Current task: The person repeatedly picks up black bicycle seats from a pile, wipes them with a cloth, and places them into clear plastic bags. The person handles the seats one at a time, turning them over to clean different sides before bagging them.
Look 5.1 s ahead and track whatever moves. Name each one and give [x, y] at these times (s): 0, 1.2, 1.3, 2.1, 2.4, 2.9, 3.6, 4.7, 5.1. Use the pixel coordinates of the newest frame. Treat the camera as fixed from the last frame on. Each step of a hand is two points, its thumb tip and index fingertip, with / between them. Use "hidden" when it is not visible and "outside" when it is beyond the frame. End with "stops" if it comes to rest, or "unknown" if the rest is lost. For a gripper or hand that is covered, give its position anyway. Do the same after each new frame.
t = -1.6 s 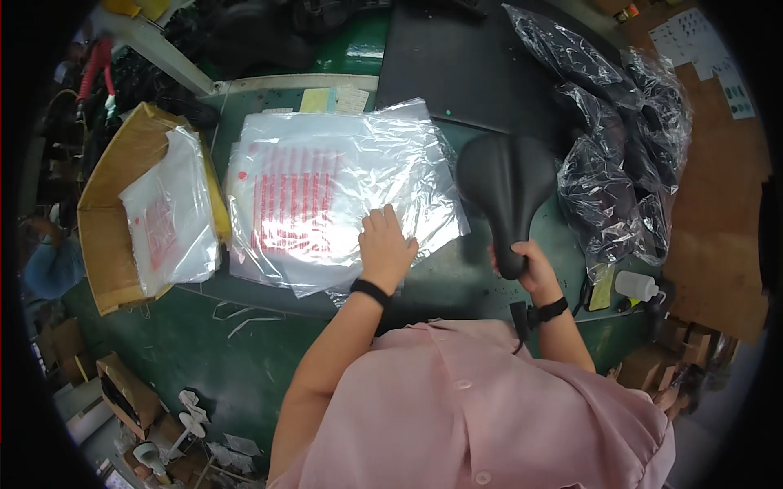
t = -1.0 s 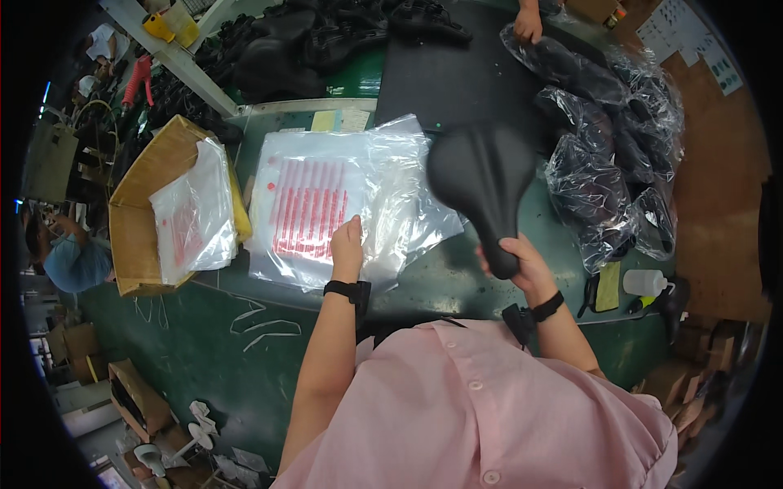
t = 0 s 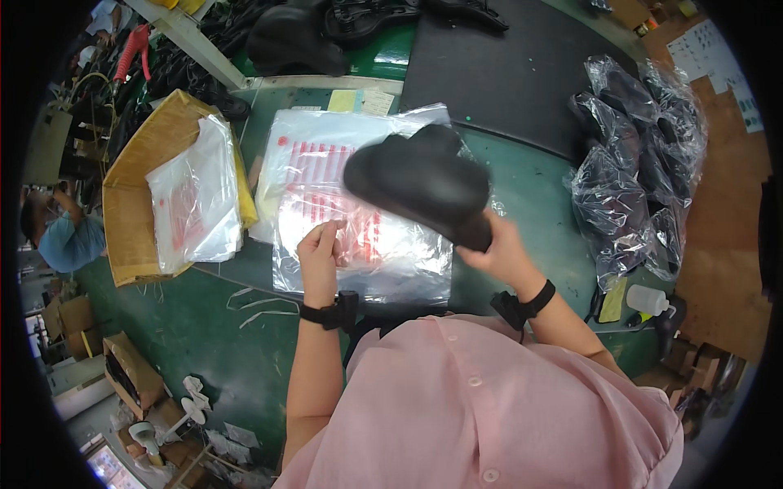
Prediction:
black bicycle seat: [422, 183] [453, 157] [473, 150] [610, 130] stops
black bicycle seat: [294, 40] [294, 40] [294, 40] [295, 26] [376, 82] [538, 207] [538, 211] [461, 165] [400, 173]
clear plastic bag with red print: [361, 244] [467, 177] [480, 167] [610, 132] stops
clear plastic bag with red print: hidden [349, 211] [349, 211] [349, 211] [349, 211] [352, 206] [350, 209] [345, 222] [353, 244]
left hand: [330, 227]/[339, 228] [544, 285]/[567, 264] [538, 289]/[561, 265] [368, 234]/[365, 201] [432, 228]/[444, 171] [424, 225]/[407, 201] [393, 214]/[389, 223] [395, 230]/[391, 230] [345, 229]/[341, 232]
right hand: [460, 247]/[464, 214] [495, 190]/[493, 185] [513, 177]/[507, 173] [311, 57]/[326, 53] [414, 132]/[403, 135] [550, 262]/[541, 253] [551, 244]/[528, 243] [485, 241]/[467, 223] [419, 226]/[412, 220]

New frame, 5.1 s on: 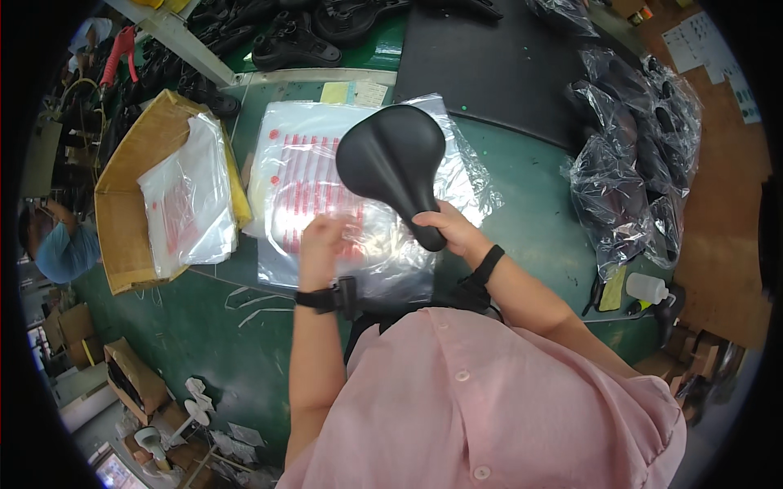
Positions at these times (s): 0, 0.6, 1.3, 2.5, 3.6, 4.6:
black bicycle seat: [394, 165] [371, 237] [419, 169] [604, 108] stops
black bicycle seat: hidden hidden hidden [313, 57] [569, 259] [573, 249]
clear plastic bag with red print: [349, 238] [362, 237] [443, 164] [607, 110] stops
left hand: [340, 225]/[336, 228] [328, 213]/[328, 198] [513, 316]/[540, 296] [363, 209]/[358, 173] [543, 246]/[558, 252] [493, 281]/[498, 270]
right hand: [415, 218]/[408, 213] [437, 255]/[431, 202] [456, 217]/[451, 210] [344, 78]/[335, 95] [572, 301]/[570, 255] [583, 264]/[576, 254]

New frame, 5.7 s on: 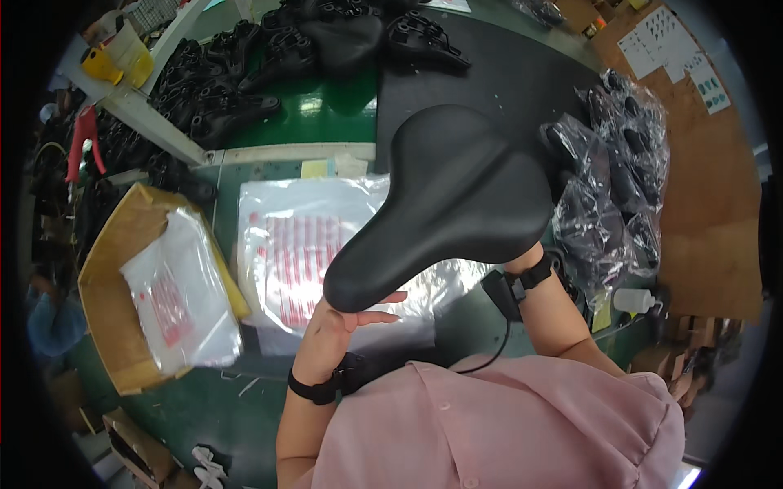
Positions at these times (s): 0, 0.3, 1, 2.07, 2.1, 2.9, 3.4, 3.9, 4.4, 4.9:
black bicycle seat: [447, 202] [492, 278] [467, 270] [492, 270] [493, 265] [498, 233] [405, 218] [407, 279] [364, 298] [405, 234]
clear plastic bag with red print: [330, 257] [330, 257] [334, 264] [334, 264] [334, 263] [336, 272] [368, 321] [375, 332] [387, 333] [474, 260]
left hand: [327, 306]/[353, 256] [482, 374]/[469, 320] [406, 276]/[390, 260] [397, 258]/[391, 254] [404, 256]/[393, 253] [380, 282]/[380, 282] [330, 298]/[332, 298] [338, 299]/[344, 290] [373, 324]/[377, 314] [476, 392]/[497, 376]
right hand: [496, 174]/[473, 163] [555, 245]/[531, 230] [489, 317]/[506, 278] [507, 318]/[492, 322] [507, 314]/[492, 319] [511, 301]/[494, 289] [417, 274]/[407, 270] [463, 324]/[462, 289] [421, 339]/[423, 318] [432, 294]/[425, 284]

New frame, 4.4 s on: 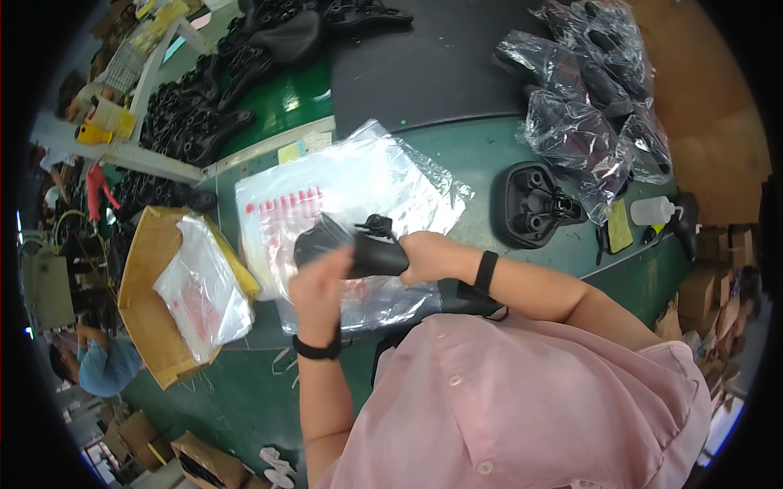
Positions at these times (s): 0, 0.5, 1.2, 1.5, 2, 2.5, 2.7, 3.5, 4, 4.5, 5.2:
black bicycle seat: [533, 204] [533, 204] [547, 209] [556, 232] [356, 459] [302, 463] [303, 482] [220, 481] [161, 456] [108, 407] [79, 349]
black bicycle seat: [349, 251] [369, 182] [577, 22] [577, 22] [577, 22] hidden hidden hidden hidden hidden hidden
black bicycle seat: hidden hidden [584, 175] [589, 176] [626, 167] [388, 392] [267, 416] [170, 436] [131, 421] [104, 391] [73, 332]
clear plastic bag with red print: [349, 269] [409, 183] [577, 21] [577, 21] [577, 21] hidden hidden hidden hidden hidden hidden
left hand: [342, 266]/[345, 256] [457, 322]/[474, 301] [515, 194]/[505, 200] [522, 231]/[500, 222] [359, 471]/[341, 460] [315, 472]/[311, 465] [315, 488]/[312, 482] [218, 476]/[219, 471] [170, 463]/[170, 458] [114, 415]/[114, 411] [82, 354]/[82, 350]
right hand: [409, 280]/[411, 260] [402, 231]/[403, 226] [609, 169]/[613, 160] [605, 174]/[613, 162] [635, 175]/[636, 174] [378, 411]/[374, 399] [261, 419]/[261, 416] [165, 432]/[166, 430] [130, 418]/[129, 415] [105, 389]/[104, 389] [71, 329]/[71, 327]

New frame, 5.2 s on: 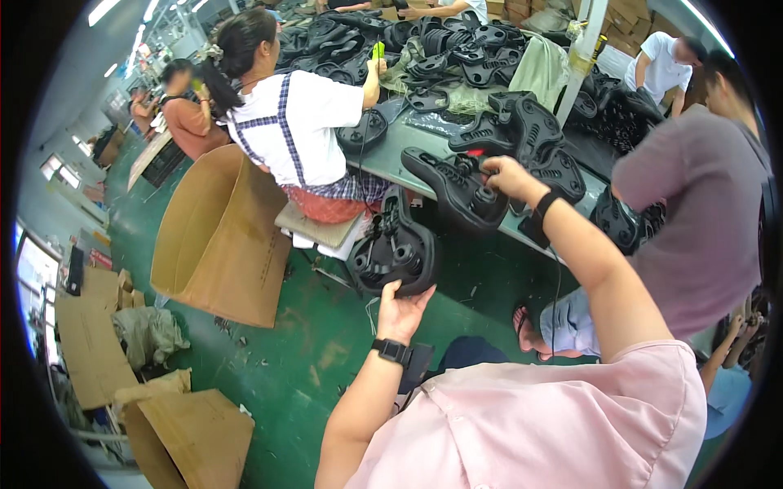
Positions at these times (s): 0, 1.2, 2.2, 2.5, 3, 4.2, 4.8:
black bicycle seat: [394, 251] [413, 154] hidden hidden hidden hidden hidden
black bicycle seat: [456, 187] [419, 103] hidden hidden hidden hidden hidden
left hand: [397, 282]/[409, 271] [435, 181]/[445, 185] [482, 338]/[482, 338] [514, 383]/[511, 382] outside unknown
right hand: [488, 185]/[483, 177] [418, 106]/[405, 102] outside outside outside unknown

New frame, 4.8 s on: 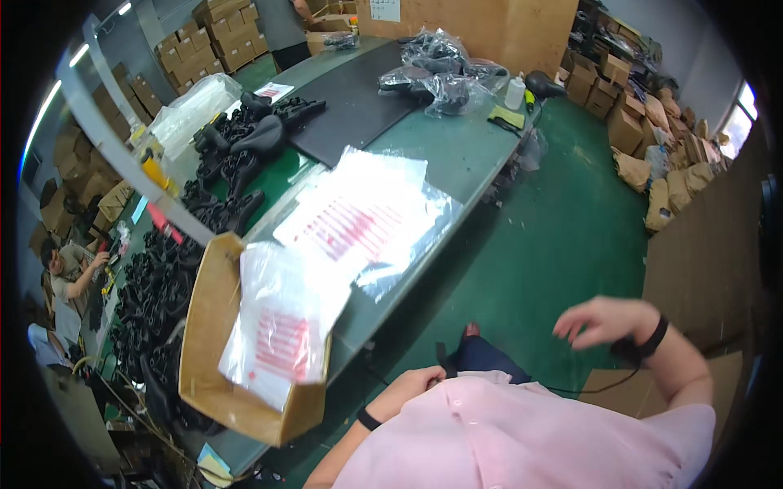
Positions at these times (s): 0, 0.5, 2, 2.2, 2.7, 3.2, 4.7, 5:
black bicycle seat: [410, 82] [410, 82] [410, 82] [385, 66] [388, 54] [363, 65] stops
black bicycle seat: [294, 114] [294, 114] [294, 114] [294, 114] [294, 114] [294, 114] [426, 142] [432, 138]
clear plastic bag with red print: [411, 83] [411, 83] [411, 83] [383, 67] [390, 54] [364, 65] stops
black seat in clear bag: [456, 94] [452, 82] [406, 57] [390, 54] [372, 38] hidden hidden hidden
black seat in clear bag: [487, 77] [487, 77] [475, 67] [459, 63] [417, 52] [409, 50] stops
black seat in clear bag: [437, 55] [437, 55] [430, 61] [416, 57] [382, 50] stops
left hand: [445, 387]/[440, 383] [421, 182]/[419, 178] [436, 84]/[443, 72] [422, 76]/[426, 64] [422, 67]/[420, 56] [392, 178]/[377, 175] [409, 208]/[383, 209] [391, 222]/[391, 226]
right hand: [575, 348]/[559, 334] [434, 106]/[425, 85] [497, 74]/[490, 64] [474, 66]/[472, 63] [409, 48]/[416, 49] [374, 79]/[362, 81] [458, 169]/[451, 153] [450, 149]/[442, 170]

